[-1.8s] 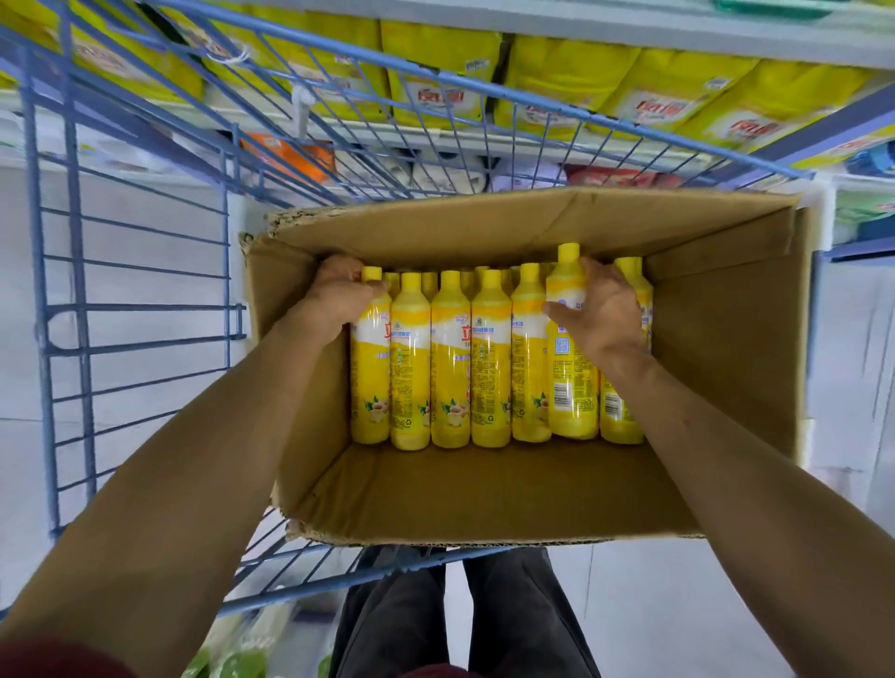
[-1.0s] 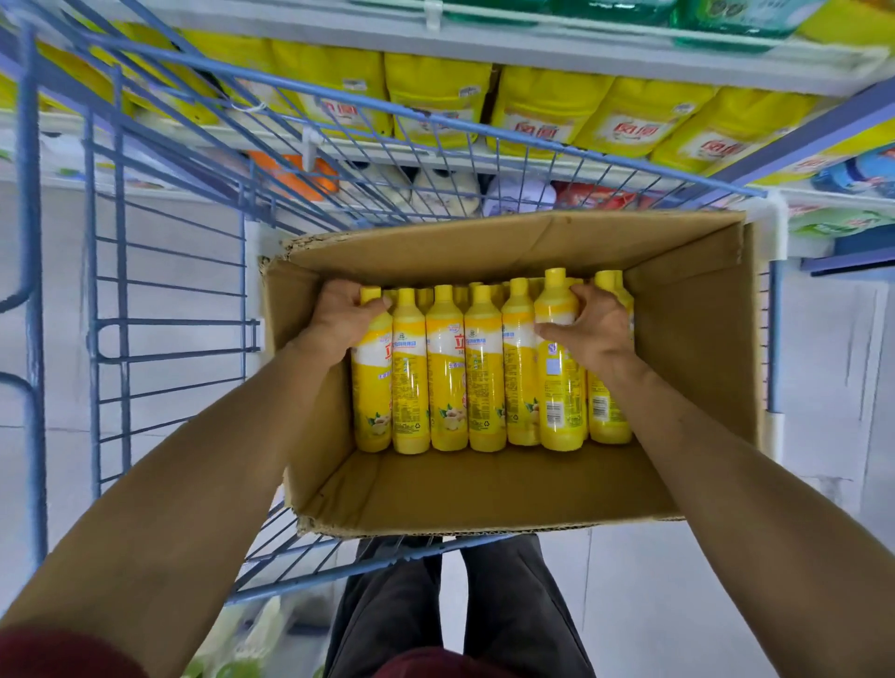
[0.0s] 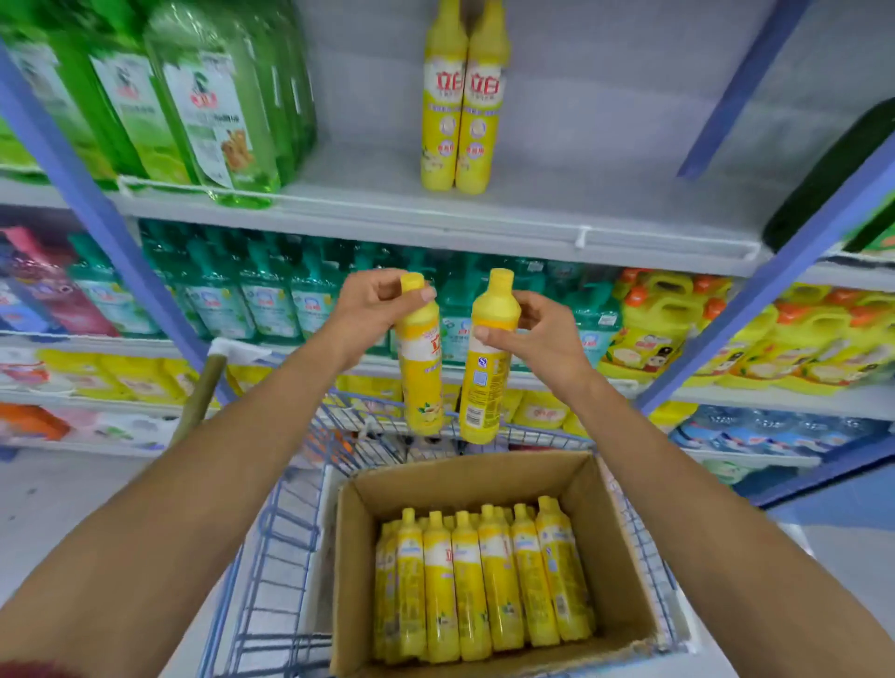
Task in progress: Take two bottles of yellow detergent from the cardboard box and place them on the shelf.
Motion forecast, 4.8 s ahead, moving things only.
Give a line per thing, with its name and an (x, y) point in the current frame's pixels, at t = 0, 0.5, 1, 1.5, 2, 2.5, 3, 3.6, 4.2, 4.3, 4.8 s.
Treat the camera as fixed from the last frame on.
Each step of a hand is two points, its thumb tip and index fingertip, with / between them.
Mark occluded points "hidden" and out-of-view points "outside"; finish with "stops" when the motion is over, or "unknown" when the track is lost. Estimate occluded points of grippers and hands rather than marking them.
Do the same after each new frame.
yellow detergent bottle: (421, 356) (432, 146) (445, 101) (445, 112) stops
yellow detergent bottle: (488, 359) (496, 156) (495, 94) (489, 117) (487, 124) stops
left hand: (429, 300)/(427, 297) (456, 34)/(454, 41) (463, 14)/(455, 21) (468, 110)/(445, 85) (455, 166)/(439, 134) (445, 166)/(429, 136) (453, 157)/(433, 131) stops
right hand: (477, 339)/(494, 310) (483, 117)/(501, 80) (473, 68)/(495, 37) (473, 139)/(492, 106) (454, 181)/(491, 168) (467, 160)/(491, 128) (464, 157)/(489, 130) (456, 150)/(491, 131) (456, 152)/(487, 130) (463, 164)/(485, 135) (463, 171)/(488, 144)

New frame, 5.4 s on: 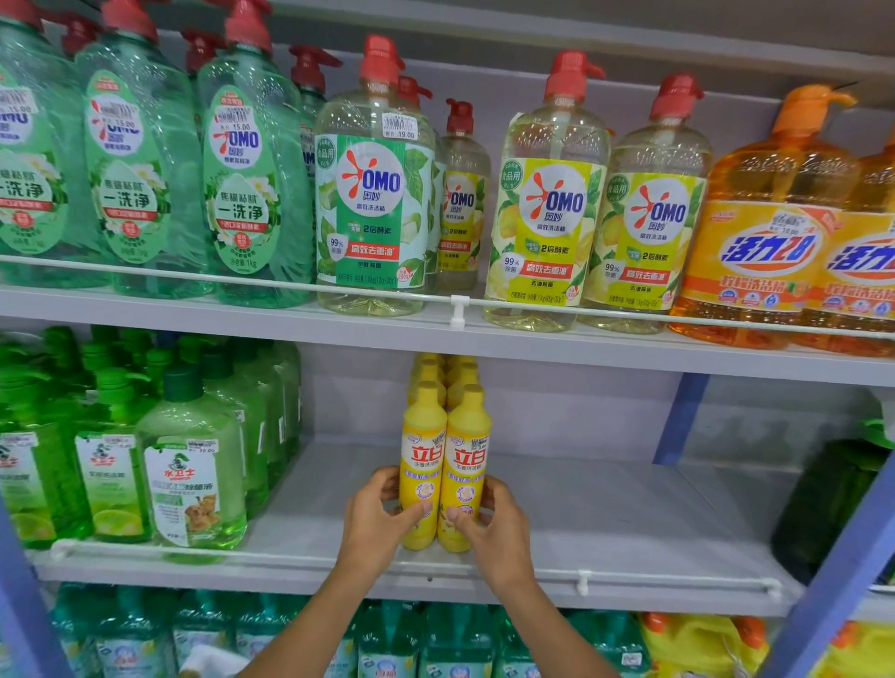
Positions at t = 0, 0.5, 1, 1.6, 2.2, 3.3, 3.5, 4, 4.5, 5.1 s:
yellow detergent bottle: (421, 467) (422, 458) (423, 457) (424, 456) (420, 456) (446, 485) stops
yellow detergent bottle: (464, 470) (463, 462) (463, 460) (465, 459) (461, 458) (493, 485) stops
left hand: (433, 505)/(412, 473) (433, 495)/(413, 467) (435, 492)/(412, 464) (434, 493)/(416, 465) (428, 511)/(406, 489) outside outside outside outside outside
right hand: (449, 512)/(470, 479) (446, 499)/(466, 472) (443, 498)/(466, 470) (444, 497)/(466, 472) (459, 501)/(488, 479) outside outside outside outside outside

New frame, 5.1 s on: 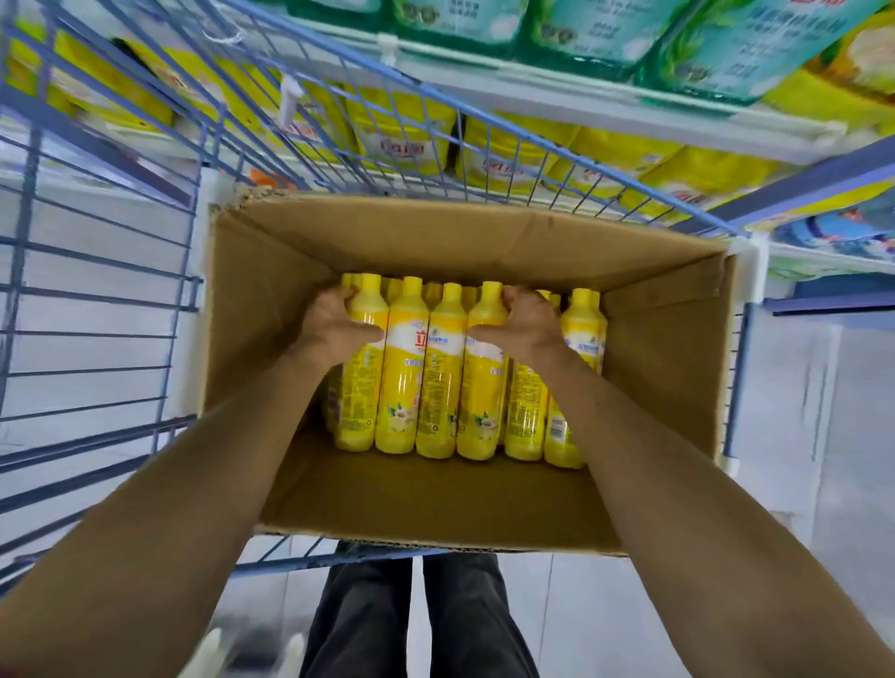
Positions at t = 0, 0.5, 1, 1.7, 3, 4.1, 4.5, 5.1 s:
yellow detergent bottle: (362, 366) (351, 349) (314, 229) hidden hidden hidden hidden hidden
yellow detergent bottle: (482, 373) (492, 365) (566, 274) hidden hidden hidden hidden hidden
left hand: (384, 334)/(358, 299) (369, 335)/(340, 292) (345, 144)/outside unknown
right hand: (470, 334)/(497, 319) (469, 331)/(504, 303) (513, 146)/(592, 53) unknown

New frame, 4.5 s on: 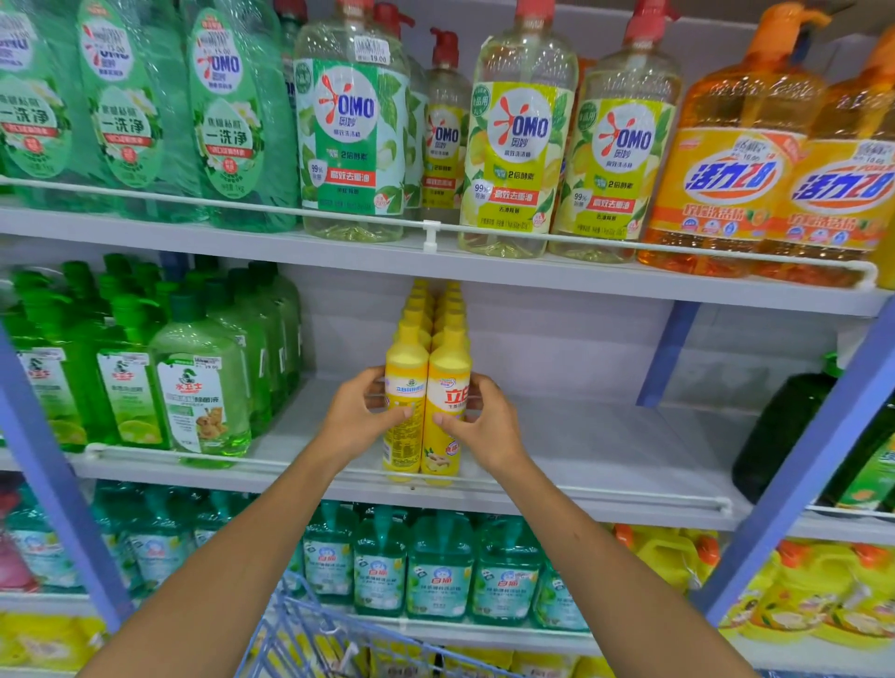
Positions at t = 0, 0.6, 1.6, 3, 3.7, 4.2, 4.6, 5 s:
left hand: (411, 415)/(397, 379) (418, 430)/(400, 399) (414, 438)/(392, 411) (416, 438)/(397, 413) (415, 437)/(394, 416) (411, 448)/(398, 414) (417, 554)/(401, 475) outside/(429, 622)
right hand: (433, 417)/(460, 382) (427, 435)/(456, 404) (427, 432)/(449, 409) (434, 437)/(453, 404) (433, 439)/(456, 410) (430, 444)/(441, 427) (450, 554)/(465, 482) outside/(506, 615)

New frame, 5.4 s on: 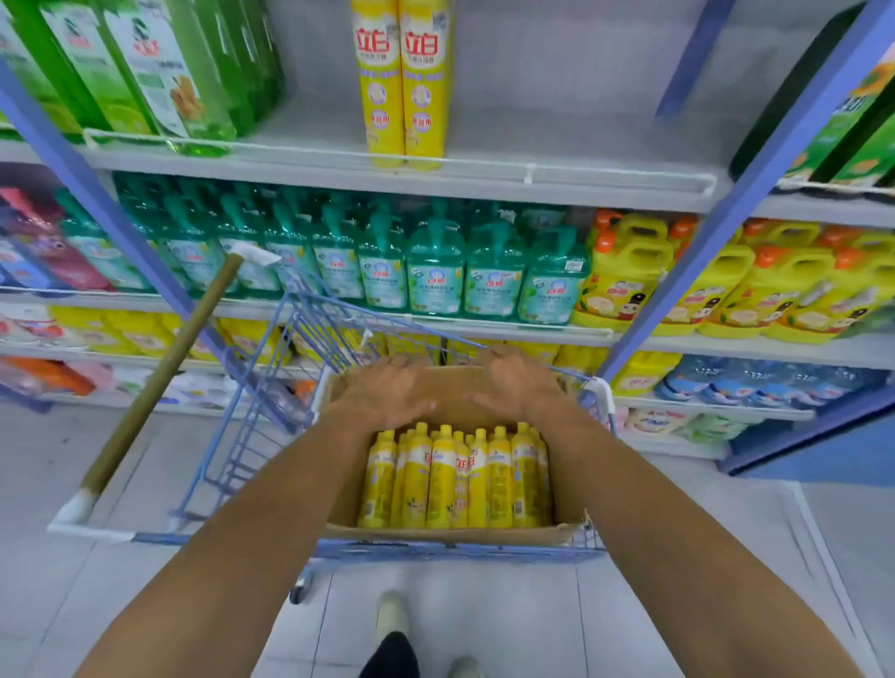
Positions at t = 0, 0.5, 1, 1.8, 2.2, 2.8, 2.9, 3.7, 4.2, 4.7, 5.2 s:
yellow detergent bottle: (417, 478) (417, 478) (417, 483) (416, 495) (418, 471) (440, 287) (447, 243) (524, 49) (516, 64) (511, 68) (510, 72)
yellow detergent bottle: (442, 479) (442, 479) (442, 484) (443, 497) (448, 474) (484, 288) (496, 245) (562, 58) (555, 80) stops
left hand: (435, 401)/(419, 362) (415, 439)/(403, 416) (430, 461)/(413, 445) (432, 484)/(410, 479) (426, 471)/(413, 451) (452, 298)/(438, 258) (464, 246)/(449, 203) (540, 66)/(514, 36) (524, 112)/(505, 84) (519, 121)/(500, 95) (519, 125)/(497, 107)
right hand: (465, 395)/(481, 353) (449, 440)/(470, 424) (434, 463)/(456, 449) (432, 478)/(448, 479) (439, 465)/(453, 453) (478, 287)/(503, 259) (493, 235)/(519, 204) (549, 60)/(573, 28) (540, 135)/(546, 111) (534, 136)/(551, 108) (530, 138)/(549, 110)

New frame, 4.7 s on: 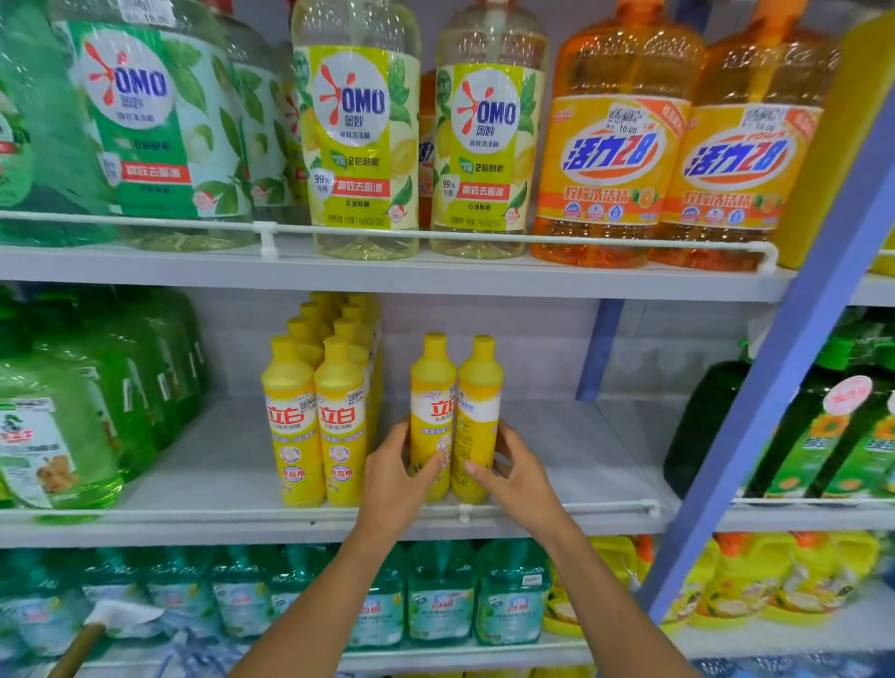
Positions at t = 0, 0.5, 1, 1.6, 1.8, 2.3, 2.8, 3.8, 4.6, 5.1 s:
yellow detergent bottle: (432, 417) (431, 415) (430, 409) (430, 386) (430, 371) (425, 354) (424, 345) (423, 345) (424, 353) (424, 353)
yellow detergent bottle: (477, 419) (475, 417) (474, 415) (469, 388) (466, 372) (458, 354) (455, 346) (456, 345) (455, 354) (455, 354)
left hand: (446, 456)/(424, 426) (447, 456)/(423, 433) (445, 454)/(420, 430) (448, 434)/(419, 417) (447, 415)/(420, 403) (442, 401)/(418, 389) (438, 400)/(419, 382) (437, 399)/(418, 381) (456, 421)/(431, 395) (379, 560)/(357, 499)
right hand: (464, 468)/(478, 432) (460, 468)/(477, 432) (456, 467)/(478, 432) (446, 434)/(471, 415) (445, 418)/(468, 402) (444, 402)/(459, 383) (442, 399)/(458, 385) (437, 397)/(455, 386) (479, 419)/(497, 386) (419, 542)/(448, 478)

